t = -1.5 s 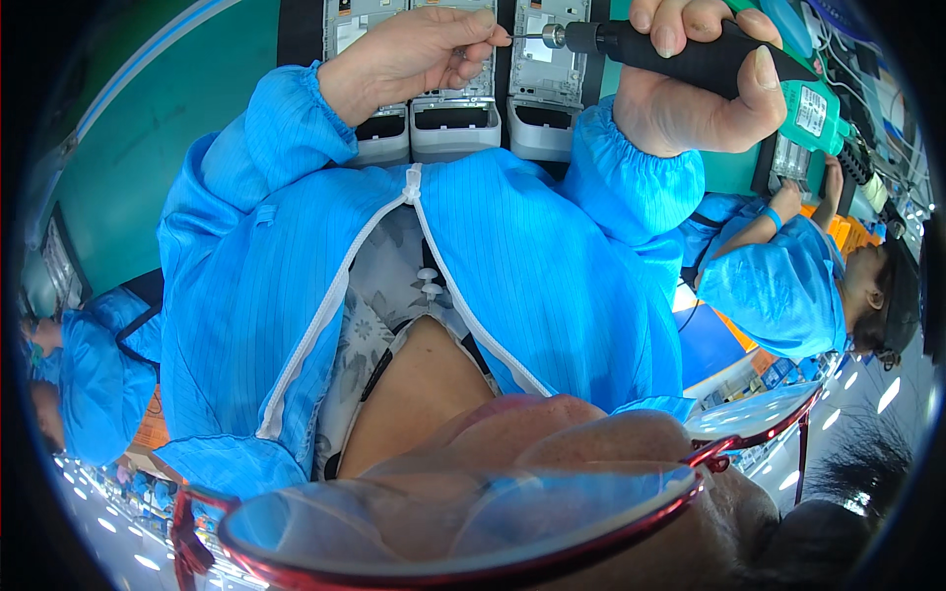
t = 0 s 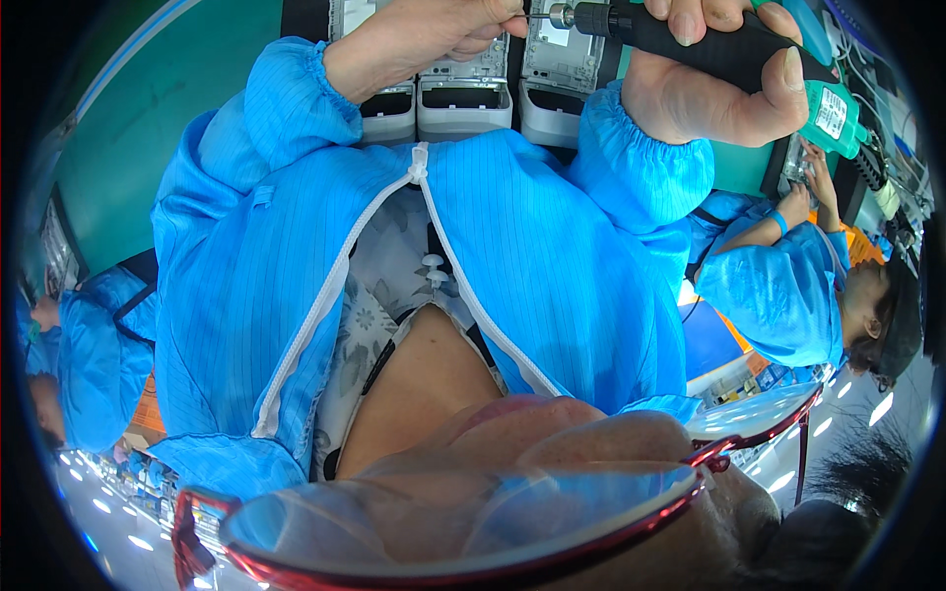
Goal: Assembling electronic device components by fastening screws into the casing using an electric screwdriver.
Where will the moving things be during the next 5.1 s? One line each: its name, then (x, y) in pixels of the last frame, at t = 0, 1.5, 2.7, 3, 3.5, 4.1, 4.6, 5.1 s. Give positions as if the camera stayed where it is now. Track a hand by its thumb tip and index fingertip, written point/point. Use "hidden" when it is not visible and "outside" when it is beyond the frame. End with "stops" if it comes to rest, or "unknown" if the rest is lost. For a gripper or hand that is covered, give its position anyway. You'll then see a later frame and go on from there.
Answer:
black and green electric screwdriver: (724, 53) (703, 125) (613, 62) (594, 73) (619, 16) (585, 7) outside (539, 25)
left hand: outside/(519, 39) outside (431, 18)/(438, 61) (430, 25)/(436, 68) outside/(449, 20) (430, 10)/(439, 36) (422, 5)/(433, 33) outside/(365, 11)
right hand: (816, 81)/(790, 4) (710, 110)/(712, 79) (733, 85)/outside (715, 94)/outside (738, 31)/outside (696, 5)/outside outside (560, 14)/outside

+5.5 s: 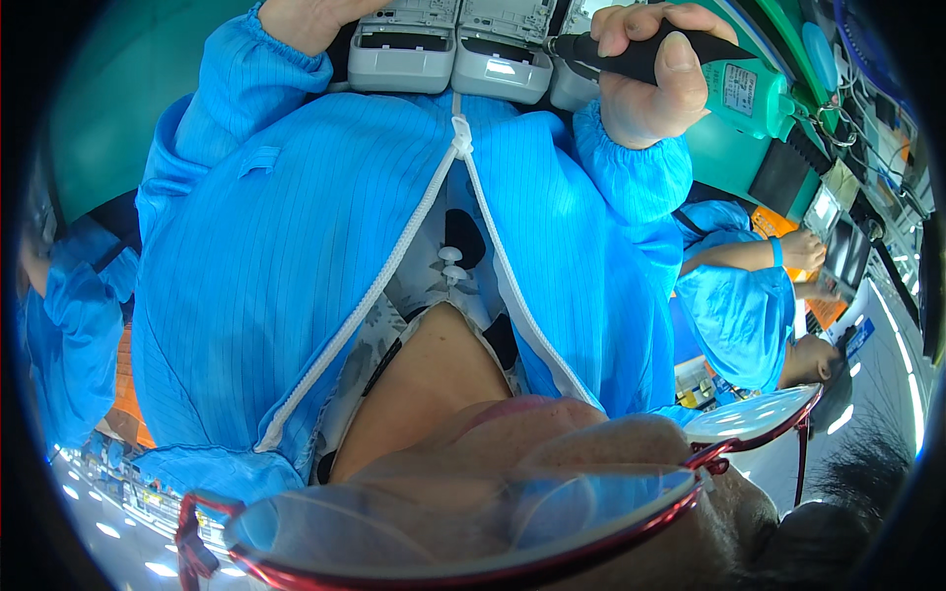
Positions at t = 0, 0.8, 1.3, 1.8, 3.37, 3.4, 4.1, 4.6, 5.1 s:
black and green electric screwdriver: (674, 64) (661, 97) (705, 63) outside (535, 34) (536, 35) (535, 35) (715, 127) hidden
left hand: outside outside outside outside/(398, 10) outside outside outside outside outside
right hand: (680, 48)/(682, 14) (633, 120)/(648, 65) (792, 143)/(787, 39) (760, 34)/outside (396, 82)/outside (389, 85)/outside (392, 99)/(400, 6) (779, 180)/(792, 131) unknown

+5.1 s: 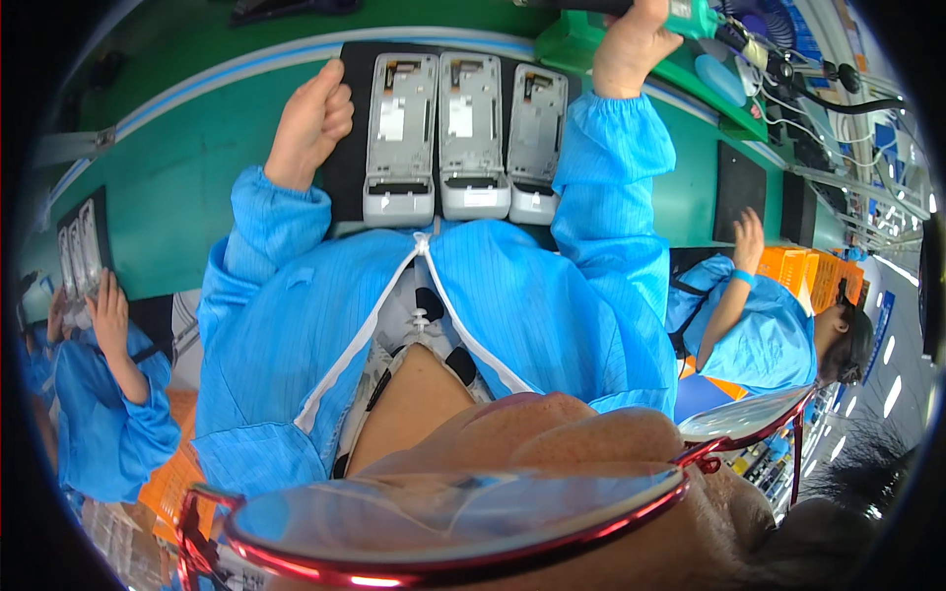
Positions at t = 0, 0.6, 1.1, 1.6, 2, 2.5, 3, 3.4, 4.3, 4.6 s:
black and green electric screwdriver: (636, 6) (670, 59) outside stops
left hand: (336, 59)/(322, 95) (313, 65)/(305, 101) (306, 64)/(306, 94) (322, 64)/(328, 73) (304, 74)/(300, 94) (301, 68)/(306, 81) (300, 64)/(301, 79) (296, 61)/(298, 75) (298, 68)/(300, 85) (295, 75)/(296, 86)
right hand: outside (701, 62)/(646, 46) unknown

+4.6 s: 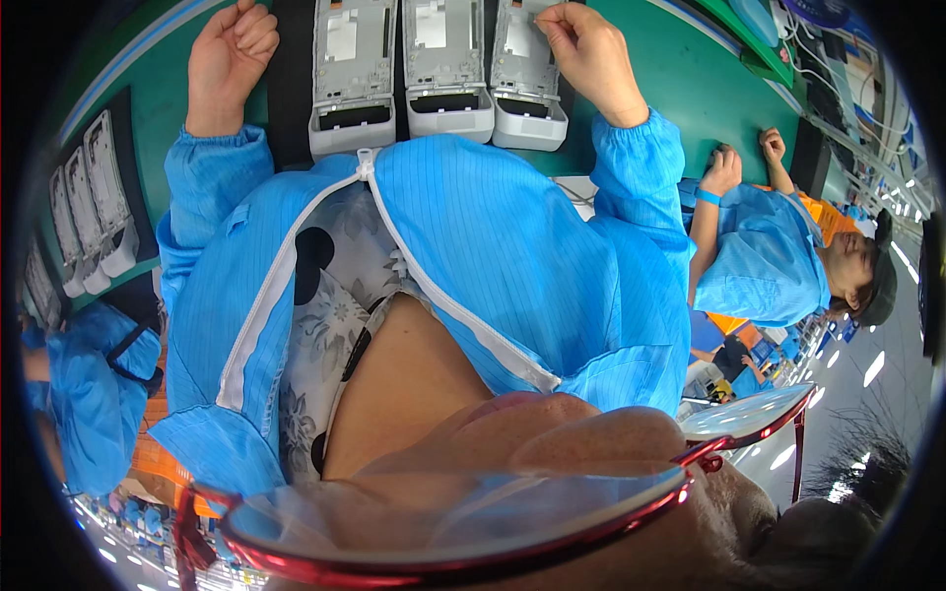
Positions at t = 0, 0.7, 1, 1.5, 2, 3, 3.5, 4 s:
right hand: (548, 22)/(548, 17) (518, 58)/(516, 51) (513, 62)/(509, 55) (534, 71)/(513, 53) (530, 75)/(508, 59) outside outside (426, 58)/(418, 49)

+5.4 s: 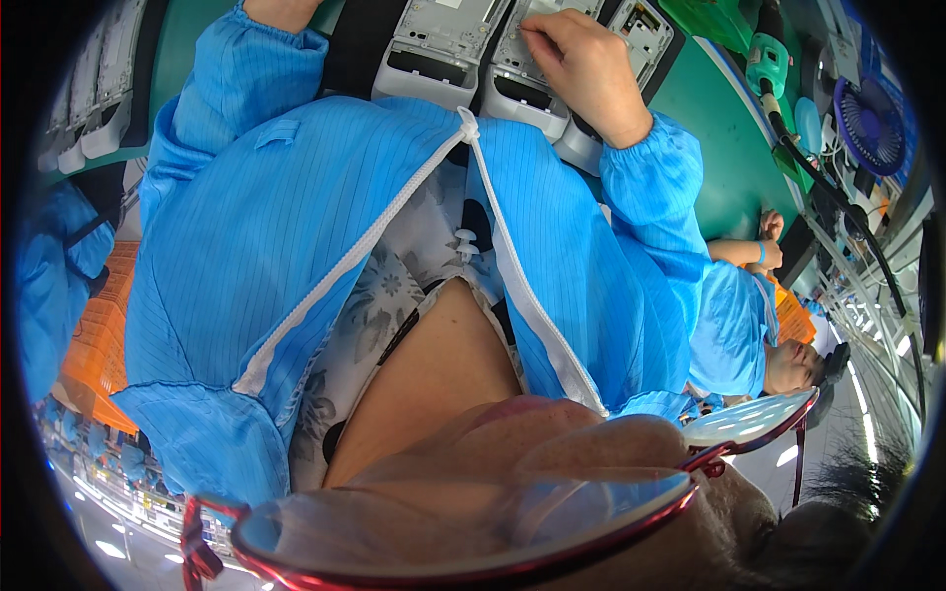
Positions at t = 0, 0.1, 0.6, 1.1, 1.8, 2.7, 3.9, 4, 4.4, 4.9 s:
right hand: (542, 41)/(541, 31) (551, 47)/(551, 37) (544, 54)/(528, 30) (554, 64)/(536, 40) (539, 65)/(523, 41) (558, 56)/(540, 35) (791, 71)/(792, 72) (789, 74)/(790, 74) (604, 26)/(606, 24) outside

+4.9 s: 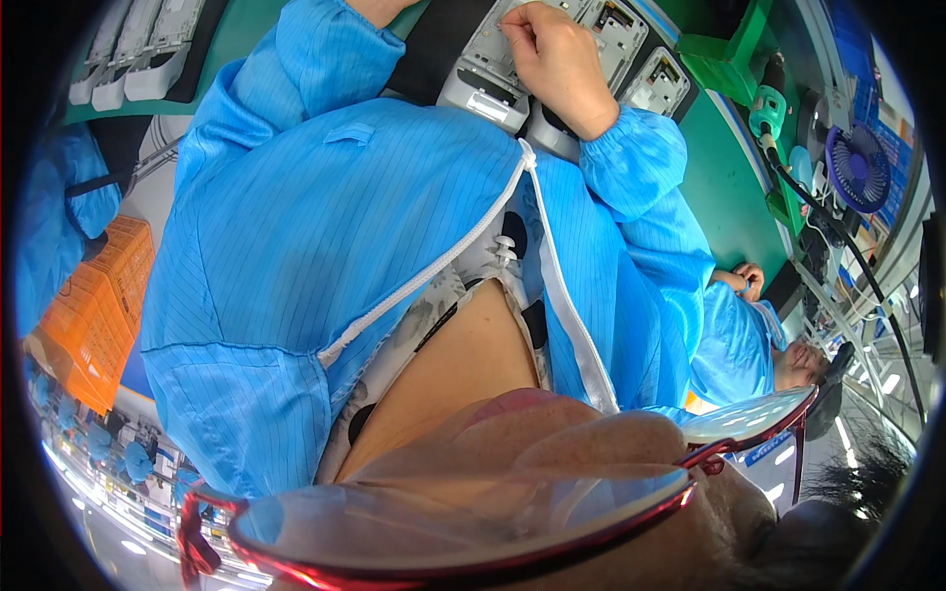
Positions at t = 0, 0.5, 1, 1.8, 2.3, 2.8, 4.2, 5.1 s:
black mat with three white device casings: (585, 62) (585, 62) (585, 62) (585, 62) (600, 103) (660, 144) (671, 43) (671, 43)
black mat with three white device casings: (139, 37) (139, 37) (139, 37) (139, 37) (139, 37) (139, 37) hidden outside
left hand: outside outside outside outside outside (587, 17)/(570, 34) (144, 90)/(156, 76) unknown
right hand: (520, 26)/(521, 22) (510, 28)/(523, 29) (537, 40)/(525, 24) (594, 40)/(591, 28) (657, 159)/(669, 155) (685, 212)/(697, 204) outside (538, 10)/(526, 35)

